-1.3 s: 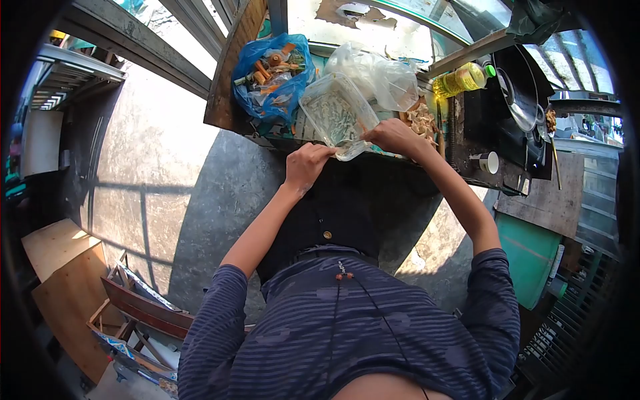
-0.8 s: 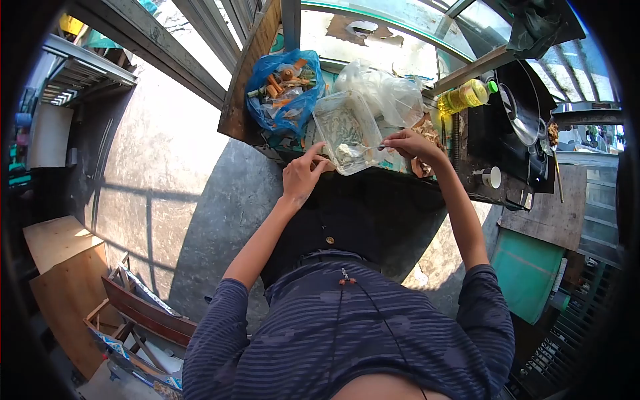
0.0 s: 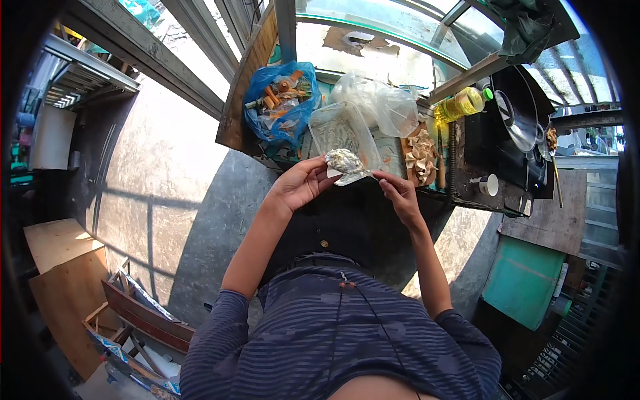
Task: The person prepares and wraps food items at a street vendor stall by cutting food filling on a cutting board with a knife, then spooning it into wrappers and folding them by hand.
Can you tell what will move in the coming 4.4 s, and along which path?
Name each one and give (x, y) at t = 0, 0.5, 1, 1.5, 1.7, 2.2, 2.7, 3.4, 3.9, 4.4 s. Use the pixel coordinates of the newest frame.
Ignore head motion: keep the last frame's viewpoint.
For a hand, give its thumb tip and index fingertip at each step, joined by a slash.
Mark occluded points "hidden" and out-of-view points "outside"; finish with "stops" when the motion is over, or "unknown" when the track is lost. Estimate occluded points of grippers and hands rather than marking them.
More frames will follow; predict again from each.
metal spoon: (364, 171) (376, 176) (360, 157) hidden hidden hidden hidden hidden hidden hidden
pale dumpling wrapper: (343, 168) (339, 168) (339, 153) (403, 167) (431, 174) (473, 187) (471, 192) (421, 130) hidden hidden
left hand: (322, 156)/(333, 155) (317, 160)/(328, 159) (322, 147)/(333, 144) (396, 161)/(399, 156) (432, 170)/(431, 162) (472, 196)/(472, 173) (467, 195)/(470, 187) (422, 128)/(419, 126) (415, 132)/(414, 122) (426, 172)/(422, 157)
right hand: (380, 183)/(372, 175) (391, 186)/(382, 180) (371, 163)/(372, 151) (411, 179)/(414, 161) (438, 183)/(442, 167) (476, 191)/(477, 183) (475, 198)/(475, 189) (504, 172)/(504, 173) (500, 166)/(501, 168) (496, 172)/(498, 174)

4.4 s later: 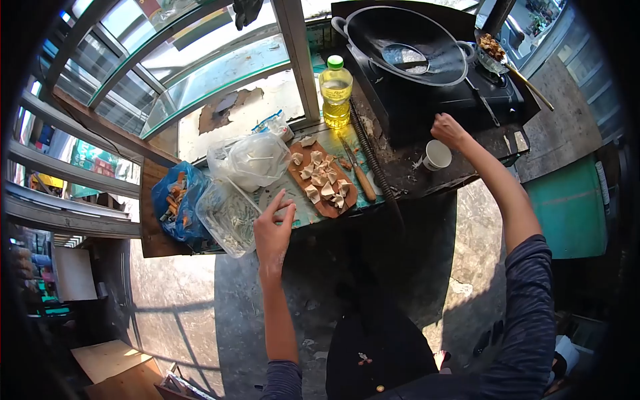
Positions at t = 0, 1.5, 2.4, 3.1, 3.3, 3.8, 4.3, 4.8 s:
white paper cup: (437, 155) (444, 156) (465, 143) stops
left hand: (292, 207)/(283, 192) (284, 282)/(283, 275) (287, 282)/(287, 277) (300, 296)/(299, 290) (298, 300)/(298, 295) (292, 302)/(292, 297) (297, 299)/(296, 294) (284, 307)/(283, 302)
right hand: (440, 133)/(443, 134) (438, 160)/(459, 133) (436, 129)/(444, 133) (441, 133)/(434, 127) (443, 132)/(435, 127) (435, 127)/(443, 125) (441, 131)/(437, 130) (438, 127)/(449, 131)

